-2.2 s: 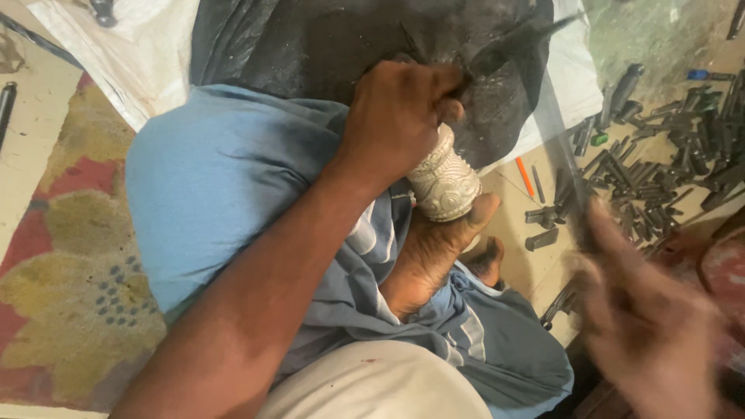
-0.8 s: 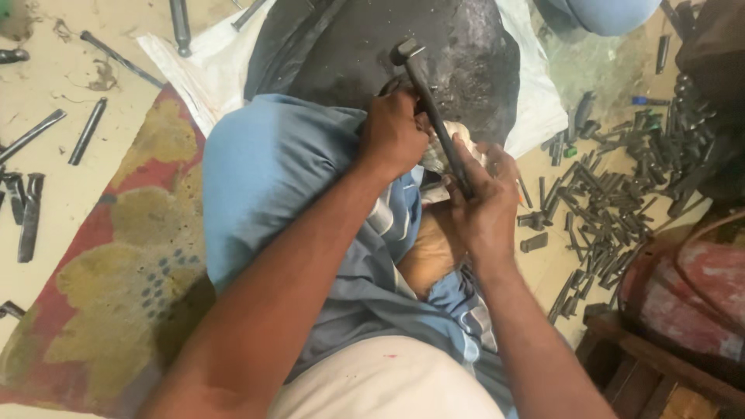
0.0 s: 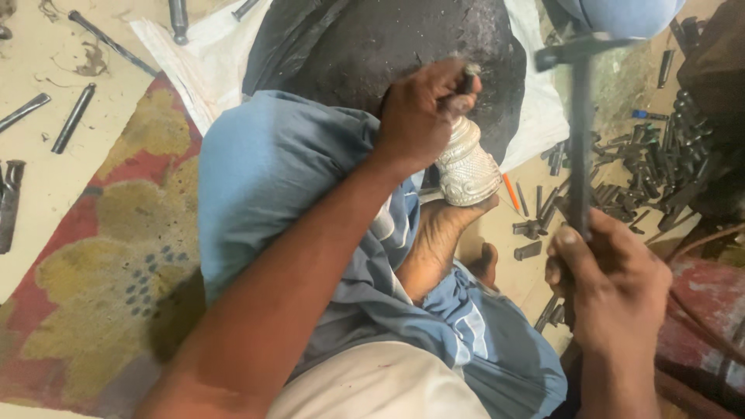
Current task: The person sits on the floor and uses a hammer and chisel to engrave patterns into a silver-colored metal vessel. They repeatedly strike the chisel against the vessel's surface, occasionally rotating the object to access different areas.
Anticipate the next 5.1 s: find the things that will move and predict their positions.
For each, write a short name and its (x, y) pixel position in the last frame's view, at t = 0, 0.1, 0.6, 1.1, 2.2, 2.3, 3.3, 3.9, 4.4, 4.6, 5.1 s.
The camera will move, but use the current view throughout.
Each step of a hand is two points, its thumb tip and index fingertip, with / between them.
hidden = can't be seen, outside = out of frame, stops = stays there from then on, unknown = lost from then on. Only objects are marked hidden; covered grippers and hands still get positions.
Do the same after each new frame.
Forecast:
dark metal hammer: (581, 145) (597, 149) (592, 153) hidden (566, 177) (574, 183) (681, 259) (621, 202) (580, 163) (566, 149) (546, 153)
steel chisel: (463, 85) (472, 95) (473, 112) (466, 120) (464, 114) (466, 113) (473, 86) (467, 110) stops
left hand: (473, 96)/(466, 89) (477, 109)/(468, 102) (474, 121)/(475, 113) (469, 123)/(469, 118) (472, 121)/(474, 110) (471, 123)/(470, 112) (487, 100)/(479, 91) (455, 121)/(463, 114) (460, 116)/(468, 109) stops
right hand: (565, 230)/(570, 210) (576, 245)/(589, 208) (594, 261)/(617, 218) (624, 276)/(621, 246) (563, 278)/(583, 248) (626, 305)/(655, 278) (605, 289)/(681, 256) (640, 282)/(680, 246) (654, 299)/(687, 263) (581, 260)/(603, 221) (567, 250)/(586, 215)

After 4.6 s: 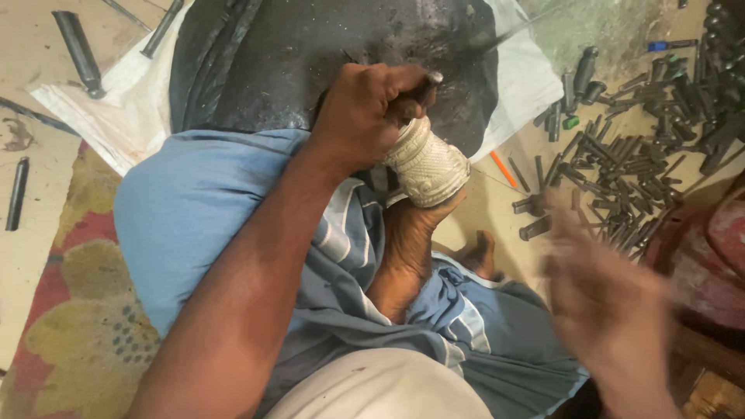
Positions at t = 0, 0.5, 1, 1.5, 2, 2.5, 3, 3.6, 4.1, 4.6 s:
dark metal hammer: (536, 122) (516, 129) (534, 127) (525, 125) (507, 109) (454, 104) (568, 133) (696, 315) hidden hidden
steel chisel: (420, 91) (420, 90) (423, 87) (426, 85) (388, 64) (391, 64) (408, 107) (410, 121) (414, 121) (417, 116)
left hand: (416, 99)/(422, 92) (420, 97)/(424, 90) (432, 91)/(431, 71) (423, 90)/(427, 83) (390, 80)/(389, 68) (404, 82)/(399, 74) (422, 114)/(417, 95) (411, 126)/(421, 112) (407, 126)/(423, 108) (417, 125)/(422, 104)
right hand: (567, 249)/(590, 201) (551, 238)/(572, 194) (573, 233)/(598, 194) (609, 235)/(602, 202) (463, 161)/(474, 124) (454, 174)/(466, 145) (548, 220)/(549, 202) (593, 311)/(619, 276) (550, 278)/(580, 240) (540, 280)/(570, 239)

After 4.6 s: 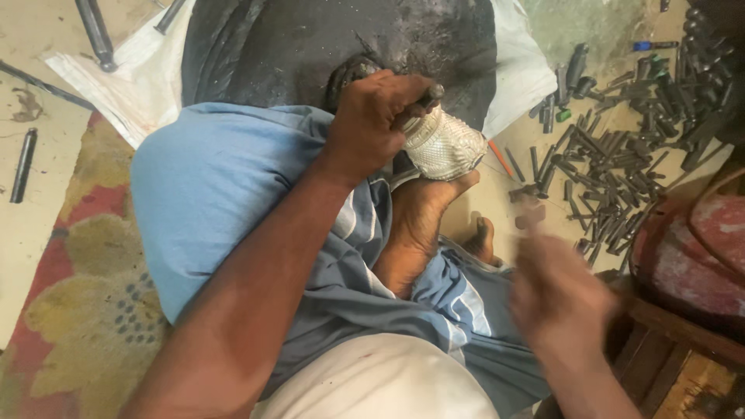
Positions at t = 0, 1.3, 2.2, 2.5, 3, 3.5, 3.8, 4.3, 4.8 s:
dark metal hammer: hidden (502, 140) (627, 117) (598, 117) (554, 117) (515, 117) (517, 116) (521, 113) (525, 111)
steel chisel: (424, 101) (429, 95) (428, 76) (432, 85) (429, 83) (427, 78) (432, 74) (433, 73) (426, 71)
left hand: (424, 110)/(429, 89) (437, 102)/(433, 83) (434, 89)/(431, 79) (431, 95)/(425, 88) (430, 93)/(424, 83) (439, 85)/(433, 79) (435, 86)/(436, 78) (427, 85)/(430, 79) (429, 76)/(426, 72)
right hand: (545, 251)/(573, 210) (546, 230)/(555, 198) (602, 242)/(643, 195) (635, 257)/(670, 219) (598, 248)/(619, 213) (561, 223)/(577, 181) (640, 249)/(686, 205) (596, 228)/(627, 184) (575, 214)/(597, 168)

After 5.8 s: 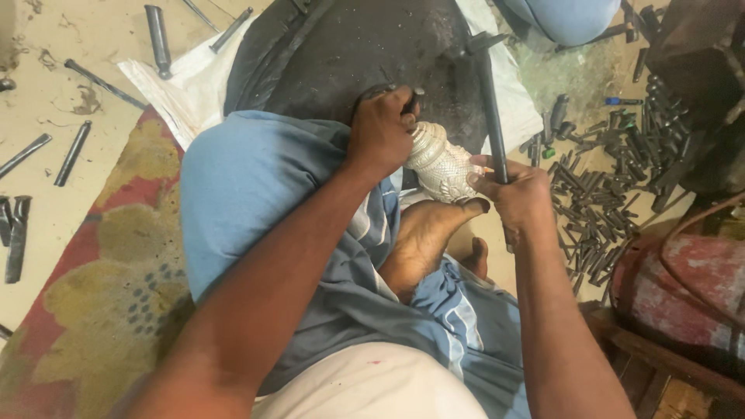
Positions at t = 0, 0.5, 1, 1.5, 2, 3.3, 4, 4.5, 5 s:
dark metal hammer: (492, 122) (515, 136) (553, 136) (595, 128) (606, 144) (517, 147) (524, 132) (530, 121) (508, 138)
steel chisel: (411, 102) (415, 99) (426, 118) (425, 117) (425, 117) (426, 110) stops
left hand: (411, 115)/(410, 110) (428, 109)/(422, 101) (434, 126)/(430, 120) (432, 124)/(429, 119) (437, 121)/(427, 114) (436, 117)/(434, 112) (432, 120)/(431, 120) (433, 119)/(432, 113) (434, 116)/(434, 111)
right hand: (473, 182)/(476, 164) (505, 202)/(506, 190) (569, 230)/(585, 187) (576, 245)/(598, 208) (585, 249)/(607, 210) (544, 230)/(559, 195) (618, 247)/(645, 206) (568, 234)/(582, 201) (551, 230)/(561, 190)

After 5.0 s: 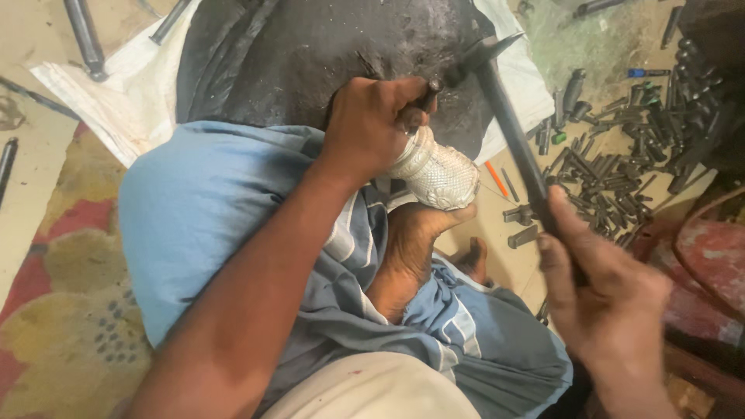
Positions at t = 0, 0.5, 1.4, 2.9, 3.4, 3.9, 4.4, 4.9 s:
dark metal hammer: (514, 137) (577, 129) (627, 135) (499, 114) (492, 95) (472, 86) (474, 88) (567, 145)
steel chisel: (424, 98) (426, 97) (414, 104) (407, 88) (411, 81) (401, 91) (400, 77) (433, 111)
engraved silver vessel: (434, 170) (434, 170) (434, 170) (437, 162) (438, 155) (438, 161) (437, 161) (441, 173)
left hand: (427, 107)/(427, 103) (429, 102)/(428, 98) (420, 113)/(419, 103) (419, 101)/(409, 92) (416, 93)/(412, 87) (412, 105)/(405, 99) (413, 93)/(409, 84) (441, 120)/(439, 105)
right hand: (561, 247)/(576, 203) (590, 239)/(621, 194) (609, 257)/(645, 211) (476, 179)/(482, 155) (459, 153)/(464, 122) (463, 144)/(462, 130) (469, 148)/(473, 143) (570, 250)/(594, 201)

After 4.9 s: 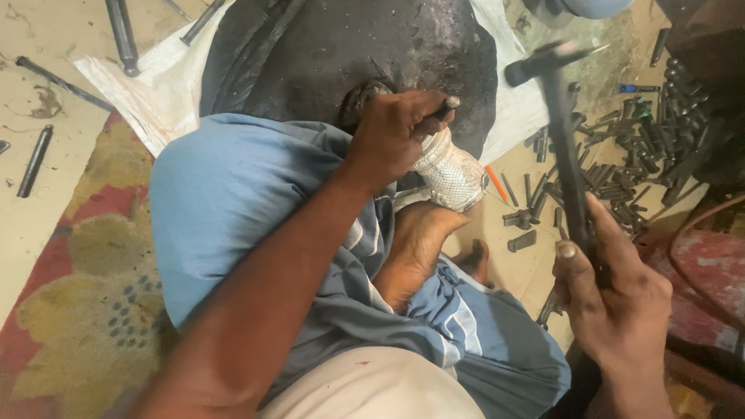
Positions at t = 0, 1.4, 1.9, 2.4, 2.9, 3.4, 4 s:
dark metal hammer: (565, 145) (557, 166) (629, 173) (713, 291) (668, 213) (630, 150) (562, 159)
steel chisel: (440, 114) (427, 118) (428, 113) (432, 114) (436, 110) (435, 98) (433, 104)
left hand: (448, 123)/(446, 109) (437, 122)/(442, 112) (432, 119)/(440, 110) (439, 122)/(444, 113) (439, 120)/(443, 116) (440, 112)/(442, 103) (441, 114)/(440, 109)
right hand: (569, 243)/(590, 197) (565, 270)/(593, 230) (600, 280)/(631, 238) (631, 281)/(641, 257) (611, 278)/(646, 247) (613, 256)/(648, 213) (582, 255)/(597, 220)

